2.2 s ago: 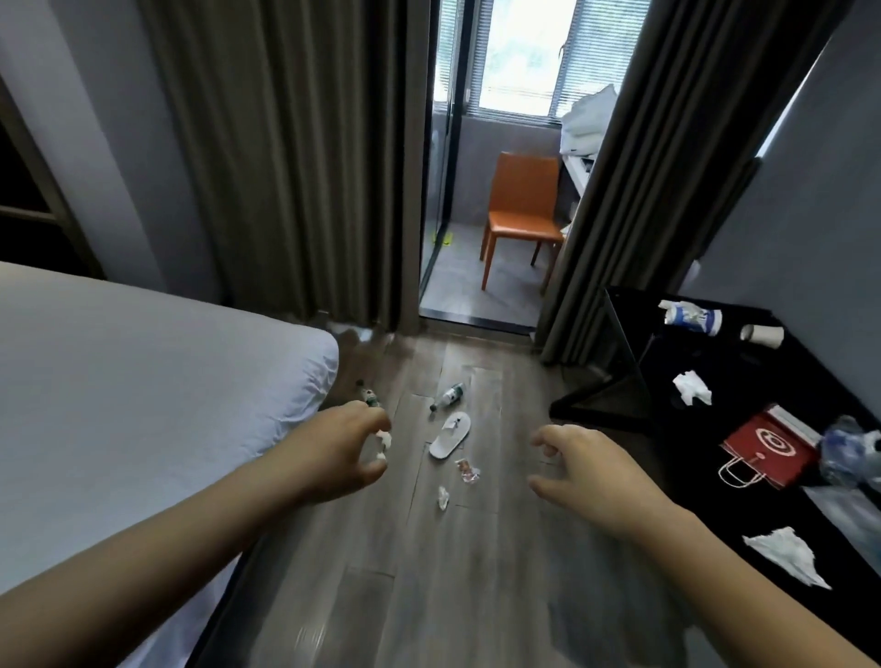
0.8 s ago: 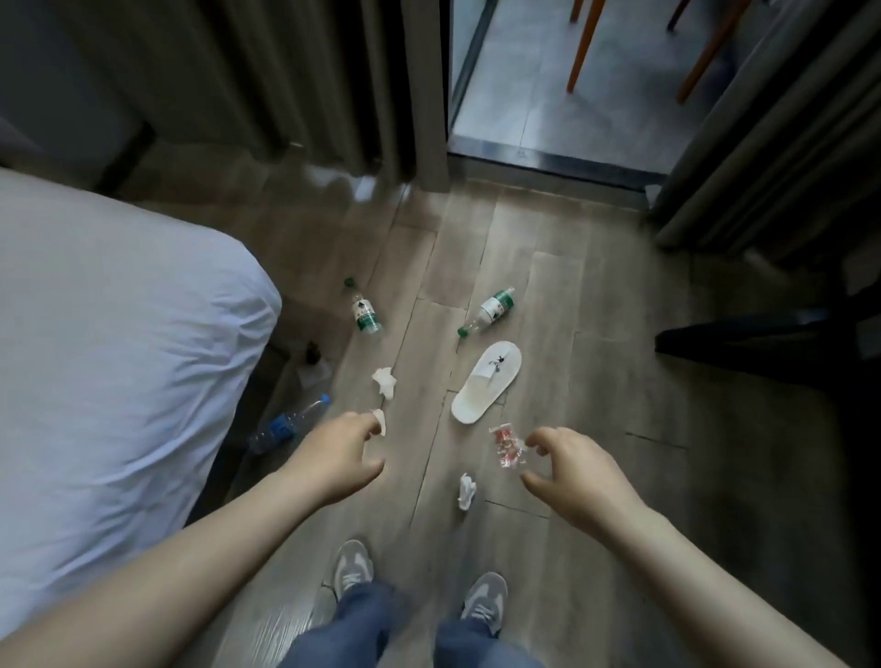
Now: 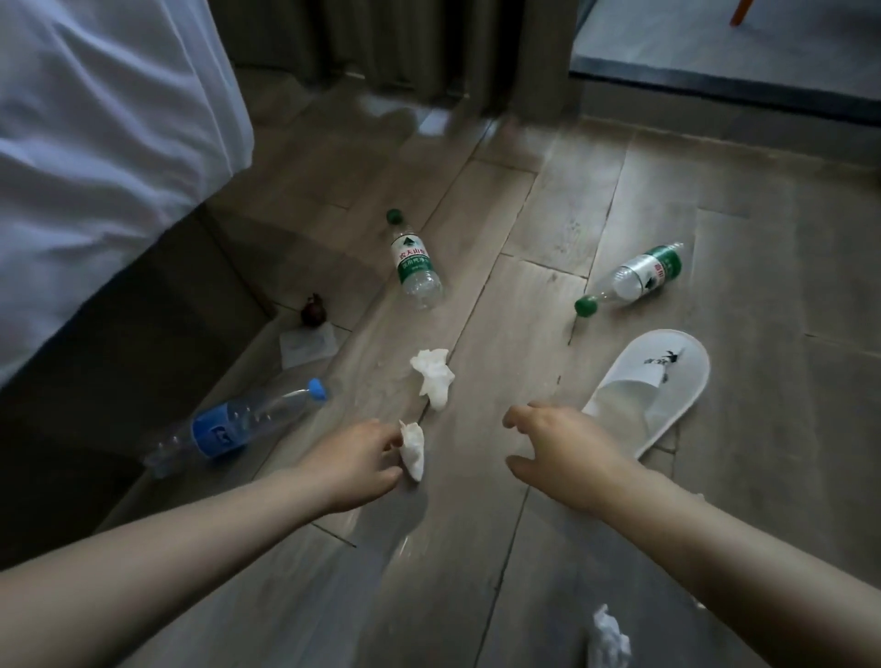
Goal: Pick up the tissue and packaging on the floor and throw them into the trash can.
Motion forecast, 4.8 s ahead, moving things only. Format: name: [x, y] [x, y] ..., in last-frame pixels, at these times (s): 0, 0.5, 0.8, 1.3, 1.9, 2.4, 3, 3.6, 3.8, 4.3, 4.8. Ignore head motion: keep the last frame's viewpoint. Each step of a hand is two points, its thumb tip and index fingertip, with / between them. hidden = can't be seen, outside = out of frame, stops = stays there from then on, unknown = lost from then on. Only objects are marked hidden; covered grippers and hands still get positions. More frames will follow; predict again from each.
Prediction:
clear and red snack wrapper: [689, 523] [689, 523] [689, 523] [689, 523] [689, 523] [689, 523] [583, 539] [582, 533] [575, 496] [576, 494] [536, 484]
dark brown and translucent packaging: [310, 331] [310, 331] [310, 331] [323, 320] [440, 380] [458, 405] [480, 438] [476, 439] [490, 446] [490, 443] [469, 435]
crumpled white tissue: [434, 375] [434, 375] [434, 375] [434, 375] [434, 375] [481, 385] [507, 450] [507, 454] [520, 462] [519, 465] [500, 458]
small folded white tissue: [413, 450] [413, 450] [413, 450] [413, 450] [413, 450] [413, 450] [482, 475] [483, 479] [494, 486] [494, 489] [479, 485]
wadded white tissue: [608, 639] [608, 639] [608, 639] [608, 639] [608, 639] [608, 639] [608, 639] [563, 607] [546, 535] [547, 537] [540, 529]
left hand: [404, 459]/[404, 439] [358, 357]/[342, 332] [349, 345]/[326, 296] [349, 359]/[335, 318] [450, 433]/[445, 403] [488, 402]/[466, 374] [490, 462]/[484, 410] [481, 524]/[475, 423] [488, 560]/[496, 437] [506, 560]/[510, 440] [495, 507]/[472, 435]
right hand: [502, 453]/[501, 417] [468, 463]/[464, 423] [448, 450]/[444, 412] [455, 453]/[452, 419] [540, 486]/[536, 452] [644, 535]/[665, 493] [603, 581]/[595, 538] [568, 641]/[596, 568] [577, 587]/[578, 538] [562, 564]/[605, 473] [527, 532]/[557, 480]

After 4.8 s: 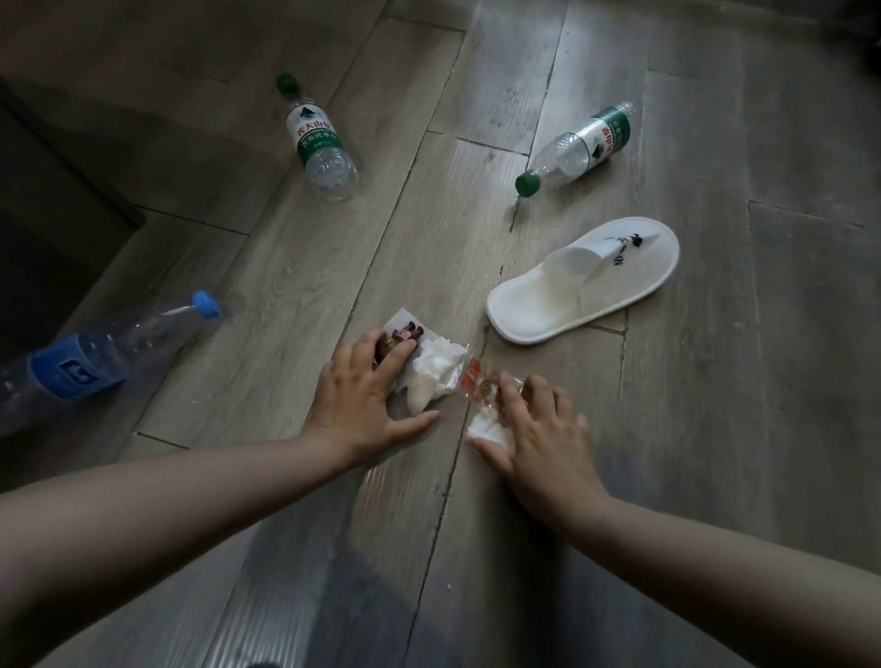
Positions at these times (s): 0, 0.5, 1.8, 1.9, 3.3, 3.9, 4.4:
white disposable slipper: [584, 280] [584, 280] [584, 280] [584, 280] [592, 299] [591, 334] hidden
clear and red snack wrapper: [483, 384] [502, 406] [570, 359] [569, 322] [564, 286] [568, 316] hidden
dark brown and translucent packaging: [401, 337] [403, 337] [403, 361] [404, 360] [388, 370] [431, 343] hidden
crumpled white tissue: [440, 361] [434, 362] [411, 322] [414, 319] [435, 322] [415, 282] hidden
small folded white tissue: [420, 393] [408, 384] hidden hidden hidden [380, 363] hidden
wadded white tissue: [489, 428] hidden [572, 390] [572, 357] hidden hidden hidden
left hand: [437, 411]/[407, 339] [424, 386]/[407, 350] [411, 332]/[394, 326] [410, 331]/[390, 325] [415, 341]/[405, 331] [443, 324]/[436, 324] unknown
right hand: [474, 433]/[504, 376] [516, 433]/[516, 387] [570, 396]/[570, 388] [568, 364]/[569, 351] [588, 303]/[588, 288] [589, 340]/[588, 331] unknown

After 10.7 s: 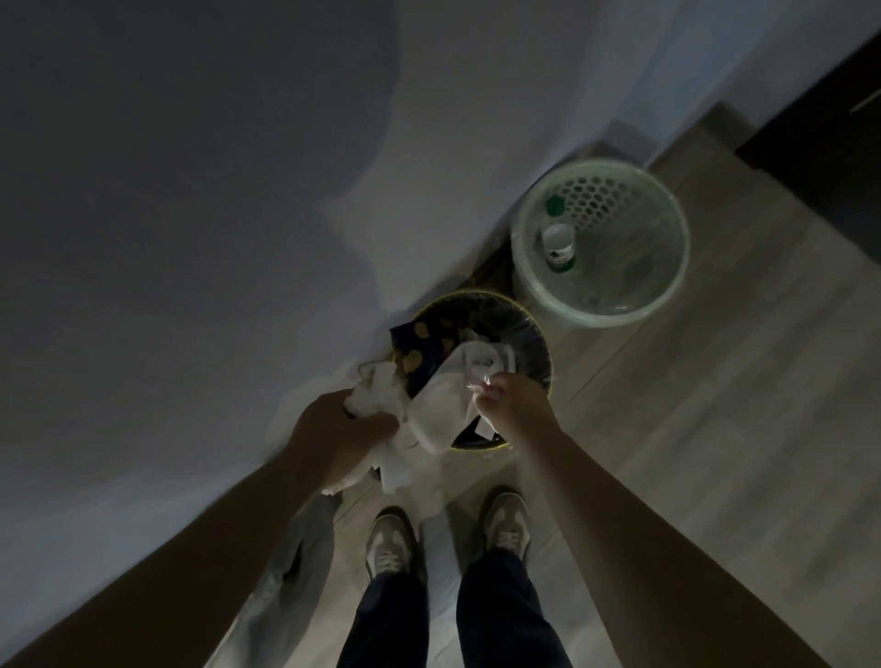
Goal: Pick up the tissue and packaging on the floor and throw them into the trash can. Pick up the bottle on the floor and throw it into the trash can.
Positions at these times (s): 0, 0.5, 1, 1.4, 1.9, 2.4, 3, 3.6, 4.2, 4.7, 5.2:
clear and red snack wrapper: [482, 372] [504, 356] [505, 361] [505, 361] [505, 361] hidden hidden hidden hidden hidden hidden
dark brown and translucent packaging: hidden [420, 432] [450, 402] [469, 384] [469, 384] [469, 384] hidden hidden hidden hidden hidden
crumpled white tissue: hidden [408, 364] [471, 338] [477, 325] [477, 325] [477, 325] hidden hidden hidden hidden hidden
small folded white tissue: hidden [384, 436] [475, 387] [493, 372] [493, 372] [493, 372] hidden hidden hidden hidden hidden
right hand: [482, 394]/[482, 390] [506, 385]/[523, 371] [554, 398]/[562, 381] [562, 398]/[570, 379] [604, 476]/[601, 431] unknown

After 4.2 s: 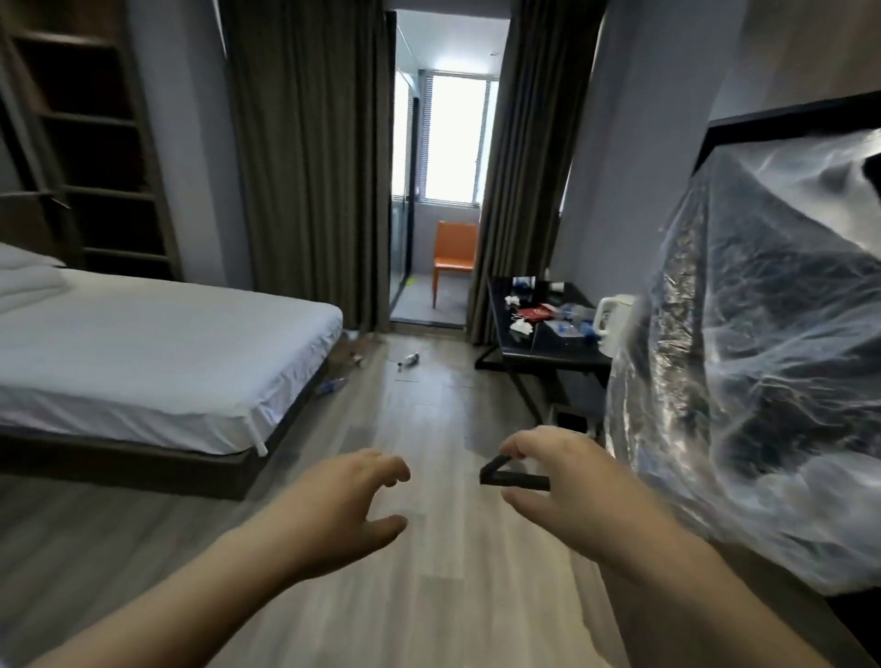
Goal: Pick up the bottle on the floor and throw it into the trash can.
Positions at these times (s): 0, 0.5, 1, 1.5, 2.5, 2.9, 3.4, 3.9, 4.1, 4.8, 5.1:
left hand: [416, 515]/[421, 473] [426, 370]/[425, 353] [387, 313]/[386, 304] [369, 288]/[369, 283] [349, 261]/[347, 262] [351, 261]/[349, 262] [353, 286]/[350, 288] [351, 343]/[345, 344] [350, 361]/[344, 361] [346, 382]/[341, 382] [349, 377]/[343, 378]
right hand: [497, 482]/[490, 444] [482, 351]/[476, 335] [432, 304]/[429, 296] [407, 285]/[406, 280] [379, 260]/[380, 260] [378, 261]/[379, 262] [375, 280]/[375, 281] [367, 333]/[368, 332] [365, 350]/[366, 349] [360, 365]/[359, 360] [370, 371]/[372, 370]

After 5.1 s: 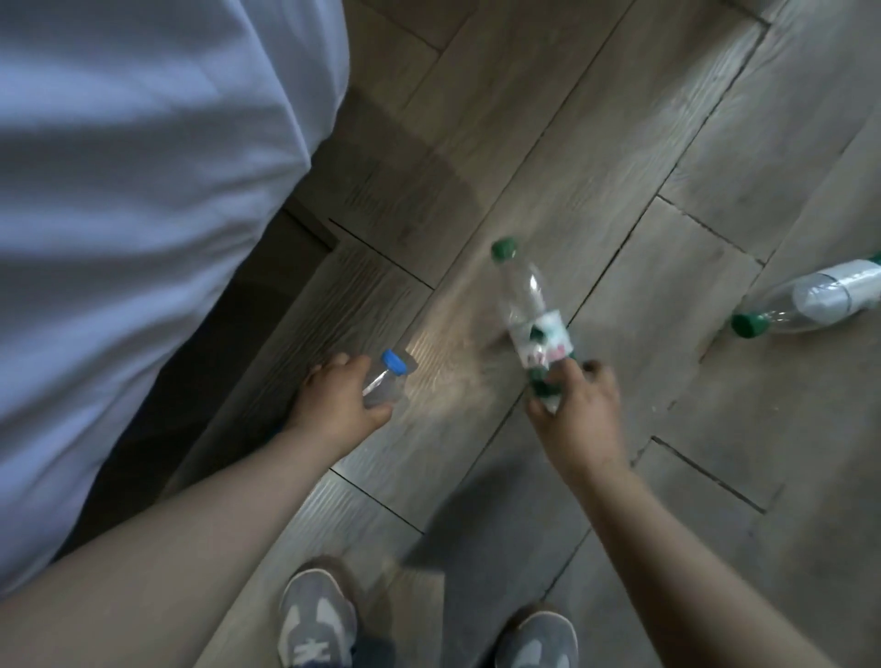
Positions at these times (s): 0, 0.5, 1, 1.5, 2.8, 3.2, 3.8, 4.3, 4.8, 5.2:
blue-label plastic bottle: [361, 395] [346, 507] hidden hidden hidden hidden hidden hidden hidden hidden
green-label plastic bottle: [538, 335] [550, 453] hidden hidden hidden hidden hidden hidden hidden hidden
left hand: [391, 403]/[370, 370] [422, 435]/[400, 392] unknown
right hand: [528, 397]/[547, 367] [528, 481]/[567, 462] unknown

